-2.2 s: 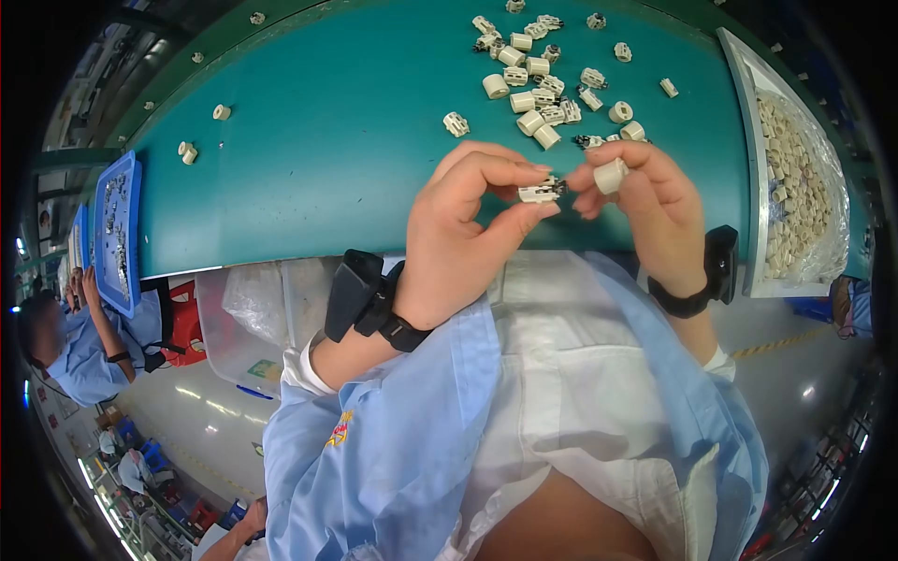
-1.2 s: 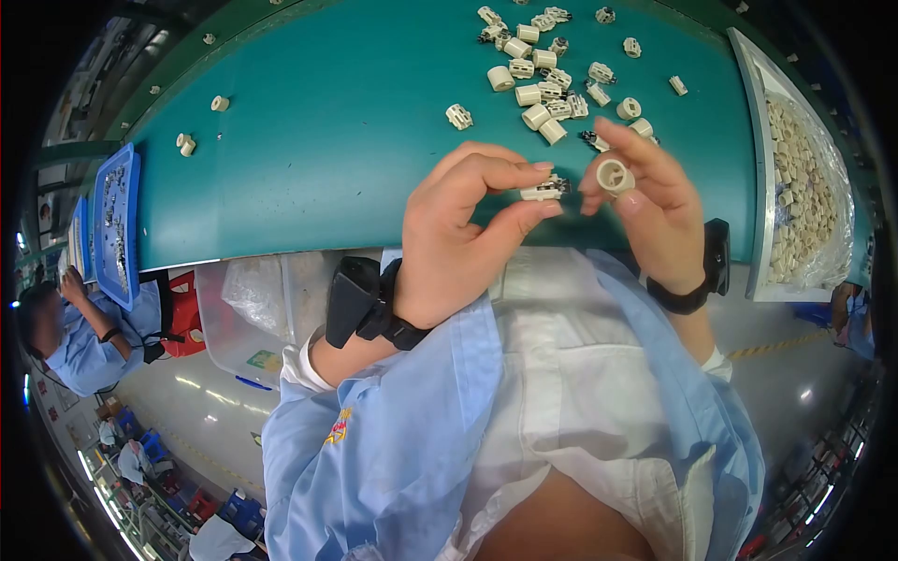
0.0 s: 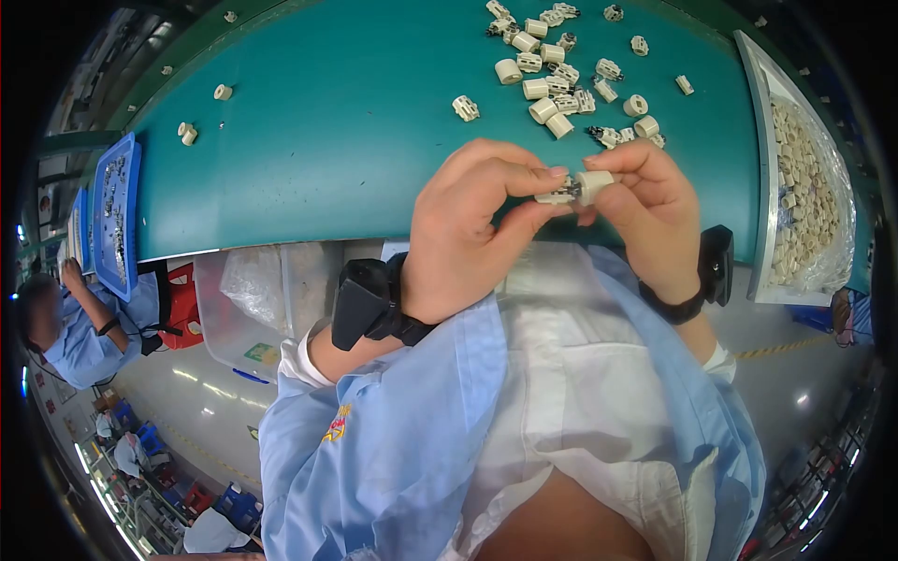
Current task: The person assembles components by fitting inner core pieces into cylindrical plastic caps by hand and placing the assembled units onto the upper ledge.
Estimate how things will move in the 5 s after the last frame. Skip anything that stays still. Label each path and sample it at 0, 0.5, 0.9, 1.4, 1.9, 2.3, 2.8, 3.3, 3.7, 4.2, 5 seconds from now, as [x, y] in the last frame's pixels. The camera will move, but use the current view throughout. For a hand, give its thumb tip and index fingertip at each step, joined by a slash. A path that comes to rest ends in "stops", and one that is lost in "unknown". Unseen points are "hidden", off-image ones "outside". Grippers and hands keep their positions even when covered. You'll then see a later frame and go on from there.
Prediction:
white plastic core with metal contacts: [558, 192] [559, 184] [568, 74] outside outside outside hidden hidden hidden hidden hidden
cream cylindrical plastic cap: [595, 187] [591, 185] [600, 38] outside outside outside hidden hidden hidden hidden hidden
white plastic core with metal contacts: outside outside outside outside outside [447, 16] [563, 150] [601, 177] [568, 181] [574, 172] [587, 193]
cream cylindrical plastic cap: hidden hidden hidden hidden hidden hidden hidden [690, 194] [630, 175] [644, 160] [618, 180]
left hand: [541, 206]/[547, 183] [547, 196]/[542, 180] [545, 64]/[546, 14] outside outside [461, 32]/[456, 12] [557, 163]/[565, 132] [583, 197]/[582, 154] [551, 199]/[555, 160] [562, 175]/[568, 147] [568, 190]/[575, 170]
right hand: [600, 190]/[590, 162] [571, 200]/[565, 160] [575, 47]/[574, 26] outside unknown

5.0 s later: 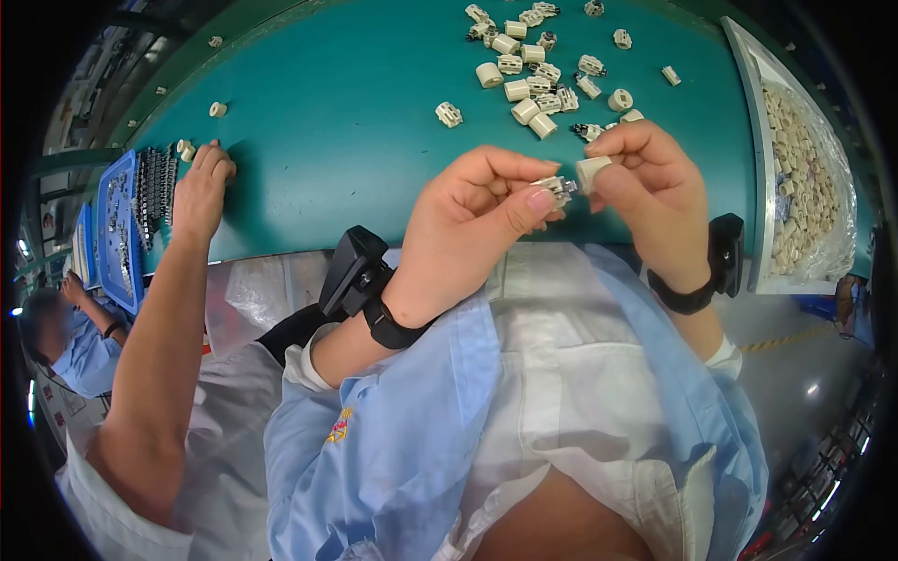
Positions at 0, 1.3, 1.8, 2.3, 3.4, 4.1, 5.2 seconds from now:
white plastic core with metal contacts: [554, 191] [556, 197] [551, 192] [547, 183] [522, 69] hidden hidden
cream cylindrical plastic cap: [593, 175] [570, 187] [567, 182] [572, 179] [534, 49] outside outside
white plastic core with metal contacts: outside outside outside outside outside outside [473, 120]
left hand: [542, 190]/[551, 169] [544, 213]/[535, 199] [545, 212]/[526, 198] [536, 191]/[524, 176] [503, 64]/[492, 65] outside [486, 122]/[481, 101]
right hand: [601, 178]/[590, 152] [574, 184]/[573, 172] [571, 195]/[564, 161] [560, 203]/[550, 167] [524, 94]/[518, 60] outside [794, 207]/[802, 196]

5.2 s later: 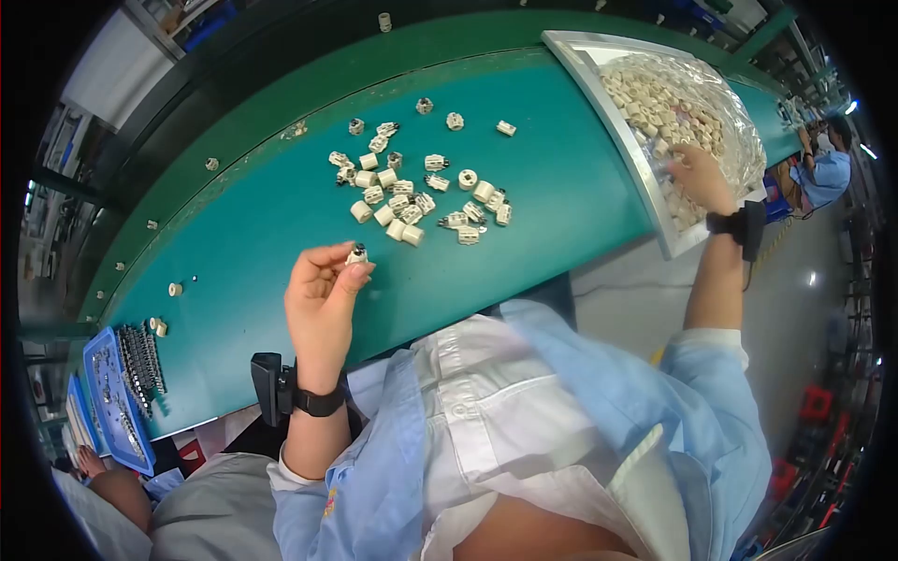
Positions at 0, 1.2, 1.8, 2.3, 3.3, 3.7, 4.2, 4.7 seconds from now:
white plastic core with metal contacts: [358, 257] [413, 290] [433, 286] [439, 287] hidden hidden [390, 25] [390, 25]
cream cylindrical plastic cap: hidden [460, 263] [447, 280] [438, 288] [372, 34] [374, 21] [390, 18] [390, 18]
white plastic core with metal contacts: [212, 164] [212, 164] [212, 164] [212, 164] [212, 164] [210, 116] [207, 128] [392, 231]
left hand: [356, 263]/[351, 247] [389, 309]/[391, 284] [409, 316]/[399, 317] [410, 314]/[401, 315] [270, 127]/[250, 116] [269, 119]/[258, 119] [274, 125]/[266, 128] [376, 238]/[367, 214]
right hand: [670, 161]/[675, 145] [456, 275]/[431, 256] [435, 275]/[425, 268] [426, 304]/[414, 279] [352, 47]/[363, 38] [365, 33]/[376, 27] outside [685, 183]/[689, 171]

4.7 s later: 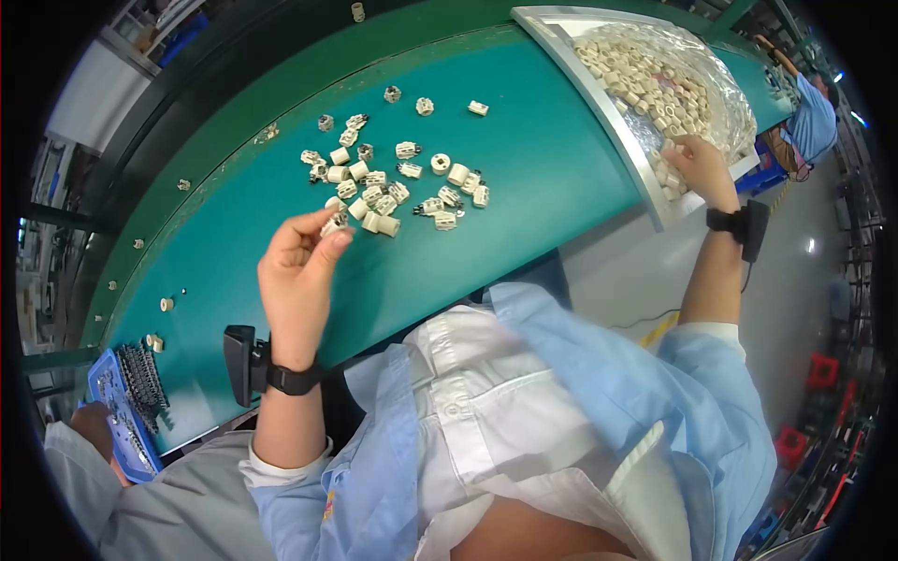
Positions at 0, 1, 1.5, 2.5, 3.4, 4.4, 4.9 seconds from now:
white plastic core with metal contacts: [334, 224] [385, 293] [385, 290] [376, 300] [353, 269] [291, 96] [276, 35]
cream cylindrical plastic cap: hidden [442, 230] [430, 249] [415, 280] [395, 251] [334, 15] [350, 15]
white plastic core with metal contacts: [184, 184] [184, 184] hidden hidden hidden [240, 125] [288, 208]
left hand: [344, 233]/[334, 209] [398, 302]/[384, 273] [398, 302]/[381, 277] [390, 309]/[382, 304] [370, 277]/[347, 272] [243, 128]/[234, 128] [287, 214]/[283, 193]
right hand: [671, 150]/[676, 138] [440, 227]/[411, 214] [427, 234]/[409, 234] [414, 299]/[393, 273] [382, 274]/[366, 250] [330, 27]/[341, 18] [551, 29]/[550, 20]

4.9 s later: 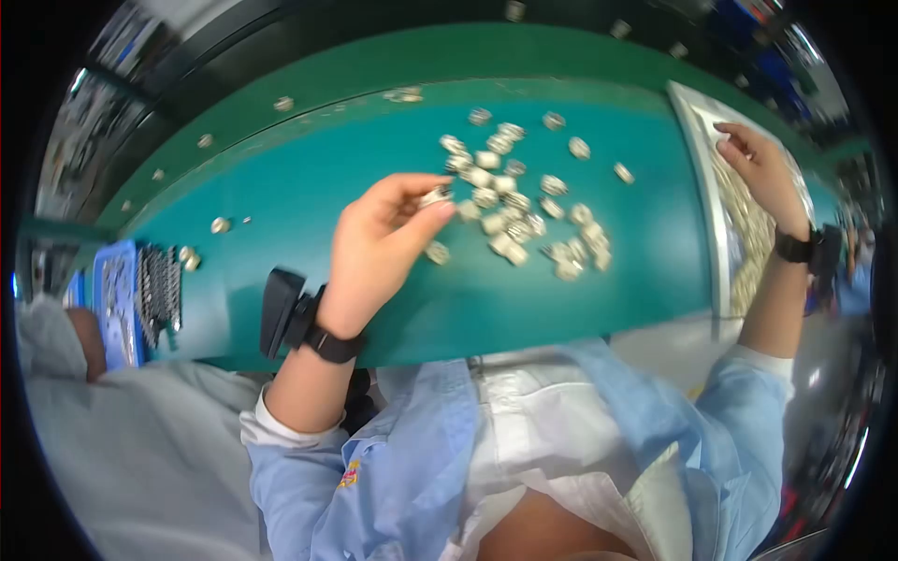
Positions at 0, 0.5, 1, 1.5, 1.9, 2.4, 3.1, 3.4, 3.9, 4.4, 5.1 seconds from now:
white plastic core with metal contacts: [435, 198] [517, 305] [515, 311] [509, 304] [522, 304] [521, 312] [525, 309] [530, 316] [526, 308] [528, 308] [536, 188]
cream cylindrical plastic cap: hidden hidden hidden [743, 262] [613, 304] [569, 312] [557, 322] [552, 330] [543, 321] [542, 321] [546, 196]
left hand: [445, 210]/[445, 184] [518, 312]/[515, 280] [518, 320]/[516, 290] [518, 319]/[518, 291] [519, 330]/[527, 300] [512, 344]/[511, 330] [510, 335]/[521, 313] [512, 335]/[518, 333] [511, 327]/[510, 333] [517, 325]/[510, 333] [506, 189]/[507, 202]
right hand: [721, 145]/[718, 131] [739, 276]/[748, 269] [740, 260]/[748, 249] [749, 274]/[744, 243] [618, 318]/[597, 296] [576, 334]/[558, 294] [559, 346]/[556, 314] [551, 351]/[546, 325] [540, 344]/[540, 320] [539, 342]/[536, 320] [530, 216]/[526, 190]

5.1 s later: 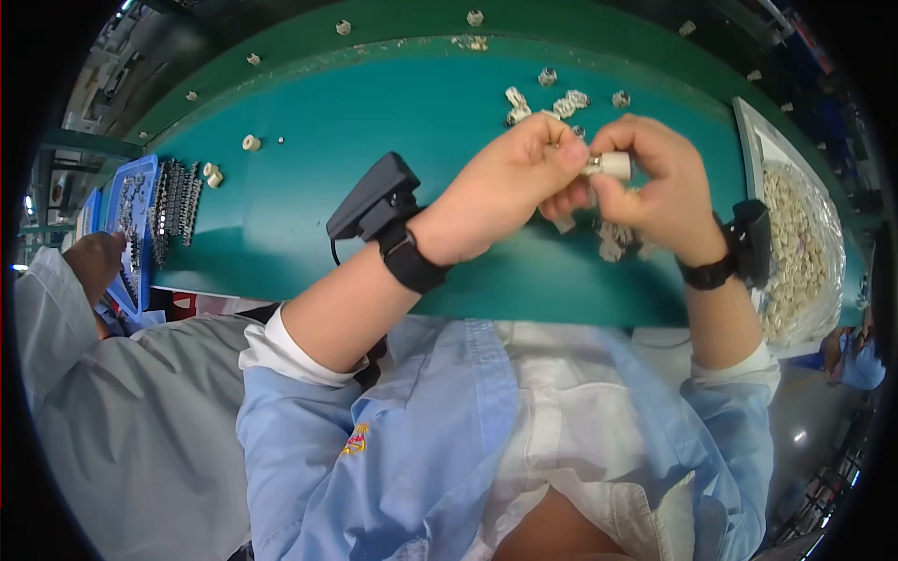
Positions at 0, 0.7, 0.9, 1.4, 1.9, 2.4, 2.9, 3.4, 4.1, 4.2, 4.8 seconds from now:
white plastic core with metal contacts: [592, 164] [608, 24] outside outside hidden hidden hidden hidden hidden hidden hidden
cream cylindrical plastic cap: [615, 165] outside outside outside hidden hidden hidden hidden hidden hidden hidden
white plastic core with metal contacts: [474, 18] [486, 0] [490, 14] [561, 194] [617, 298] [593, 323] [592, 329] [585, 324] [584, 332] [582, 331] [585, 318]
cream cylindrical plastic cap: hidden hidden hidden hidden [762, 303] [620, 302] [623, 290] [626, 290] [610, 311] [606, 309] [603, 301]
left hand: [581, 143]/[576, 160] [497, 17]/[476, 17] [499, 38]/[486, 33] [544, 203]/[532, 186] [589, 292]/[587, 274] [580, 304]/[585, 280] [579, 313]/[584, 278] [574, 294]/[576, 269] [555, 313]/[556, 314] [556, 314]/[557, 315] [565, 305]/[562, 309]
right hand: [598, 180]/[598, 151] outside outside [767, 287]/[772, 277] [757, 311]/[763, 278] [596, 324]/[608, 278] [630, 310]/[627, 261] [623, 314]/[630, 279] [601, 327]/[612, 299] [599, 323]/[609, 298] [600, 315]/[606, 291]

